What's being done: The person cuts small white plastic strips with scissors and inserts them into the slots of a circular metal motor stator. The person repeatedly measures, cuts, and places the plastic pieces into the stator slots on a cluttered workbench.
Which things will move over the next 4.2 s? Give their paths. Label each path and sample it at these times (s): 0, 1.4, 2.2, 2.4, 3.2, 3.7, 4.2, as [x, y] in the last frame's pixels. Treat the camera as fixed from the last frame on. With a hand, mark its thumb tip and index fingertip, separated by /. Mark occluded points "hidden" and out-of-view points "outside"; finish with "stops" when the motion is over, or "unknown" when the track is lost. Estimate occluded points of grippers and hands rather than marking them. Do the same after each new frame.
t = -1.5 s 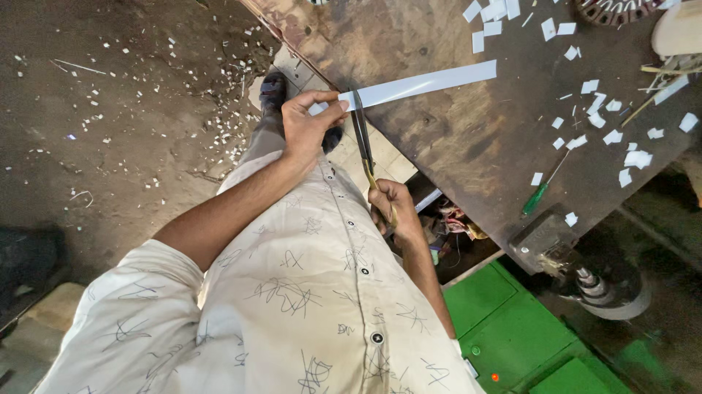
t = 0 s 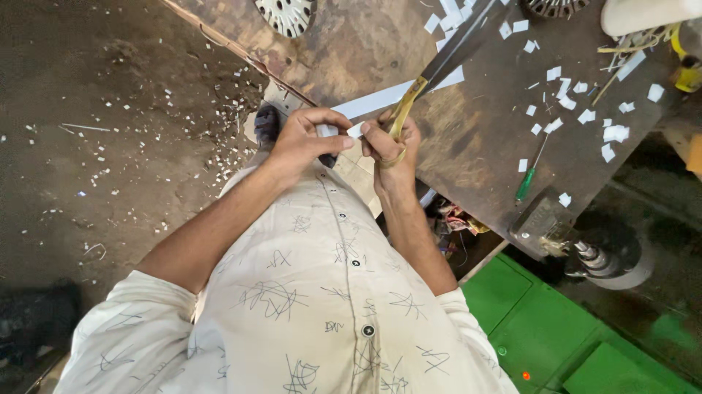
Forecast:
large scissors with brass handles: [422, 83] [368, 159] [369, 155] [371, 156] [392, 170] [385, 166] [380, 164]
long white plastic strip: [389, 96] [389, 96] [389, 96] [389, 96] [389, 96] [389, 114] [382, 117]
bunch of small white plastic pieces: [328, 130] [314, 99] [310, 101] [312, 101] [310, 150] stops
left hand: [350, 142]/[349, 130] [342, 102]/[335, 96] [340, 100]/[333, 96] [340, 100]/[335, 96] [322, 150]/[323, 145] [328, 152]/[329, 146] [333, 148]/[331, 139]
right hand: [368, 127]/[382, 119] [381, 203]/[370, 200] [366, 197]/[371, 199] [364, 195]/[371, 200] [386, 201]/[392, 209] [378, 194]/[383, 206] [374, 193]/[379, 203]

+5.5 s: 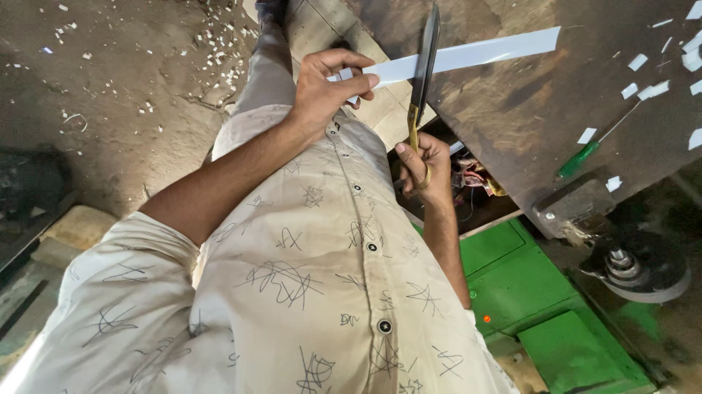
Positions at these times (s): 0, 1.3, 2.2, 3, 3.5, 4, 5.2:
large scissors with brass handles: [415, 107] [387, 134] [464, 37] [483, 36] [414, 107] [414, 105] [422, 116]
long white plastic strip: [461, 56] [469, 50] [465, 80] stops
bunch of small white plastic pieces: [341, 76] [343, 68] [363, 90] [359, 48] [361, 14] [365, 11] [362, 22]
left hand: [374, 80]/[374, 67] [375, 73]/[370, 58] [388, 117]/[388, 86] [392, 54]/[395, 45] [403, 24]/[406, 13] [407, 20]/[409, 10] [406, 27]/[409, 16]
right hand: [399, 143]/[403, 157] [384, 177]/[390, 182] [412, 112]/[423, 98] [429, 86]/[423, 93] [418, 173]/[400, 157] [417, 168]/[400, 155] [426, 175]/[407, 163]

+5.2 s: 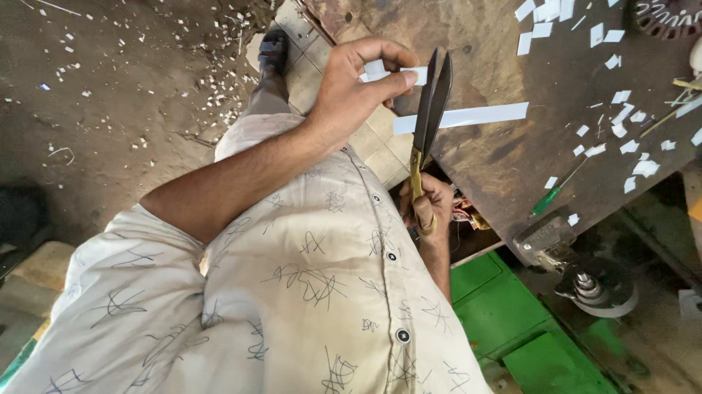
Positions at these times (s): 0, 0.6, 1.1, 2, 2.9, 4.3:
large scissors with brass handles: [418, 151] [410, 150] [407, 147] [525, 119] stops
bunch of small white plastic pieces: [374, 71] [372, 72] [373, 72] [520, 194] [578, 297] [627, 281]
metal motor stator with shaft and white slot liners: outside outside outside outside outside [438, 105]
left hand: [411, 78]/[415, 69] [407, 79]/[411, 70] [403, 81]/[406, 71] [507, 154]/[513, 161] [564, 268]/[575, 273] [478, 238]/[550, 185]
right hand: [424, 204]/[403, 192] [412, 204]/[400, 194] [393, 189]/[397, 197] [493, 183]/[517, 176] [470, 223]/[485, 216] [484, 248]/[488, 219]

